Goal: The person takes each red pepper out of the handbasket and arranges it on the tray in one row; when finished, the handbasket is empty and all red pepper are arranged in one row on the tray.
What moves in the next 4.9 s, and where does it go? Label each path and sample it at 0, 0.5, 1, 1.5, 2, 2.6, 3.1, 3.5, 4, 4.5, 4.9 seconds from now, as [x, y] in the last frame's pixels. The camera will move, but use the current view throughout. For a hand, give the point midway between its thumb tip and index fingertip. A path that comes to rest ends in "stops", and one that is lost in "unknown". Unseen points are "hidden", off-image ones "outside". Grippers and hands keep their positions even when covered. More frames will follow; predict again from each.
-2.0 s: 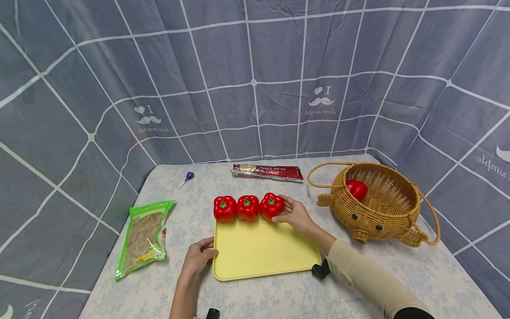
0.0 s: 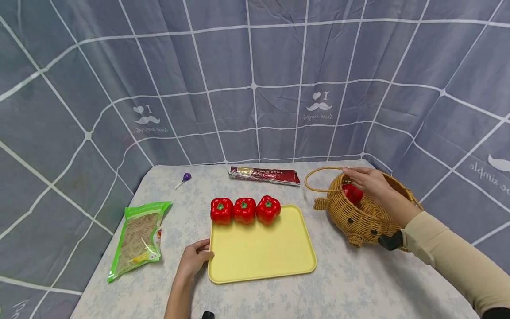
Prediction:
red bell pepper: [353, 193] [353, 193] [353, 193] [352, 195] [352, 195] [353, 192] [359, 183] [363, 182] [363, 180] [360, 173] [342, 172]
right hand: [345, 169] [353, 181] [354, 188] [357, 195] [349, 197] [357, 191] [364, 177] [366, 176] [367, 174] [366, 168] [349, 167]

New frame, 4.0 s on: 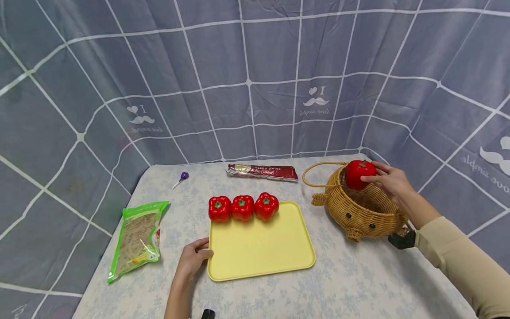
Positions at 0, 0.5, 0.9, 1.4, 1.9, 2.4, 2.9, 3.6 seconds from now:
red bell pepper: [360, 175] [358, 168] [340, 168] [320, 172] [310, 180] [301, 190] [293, 202] [290, 203]
right hand: [364, 169] [363, 163] [346, 162] [325, 166] [314, 175] [303, 186] [295, 197] [291, 200]

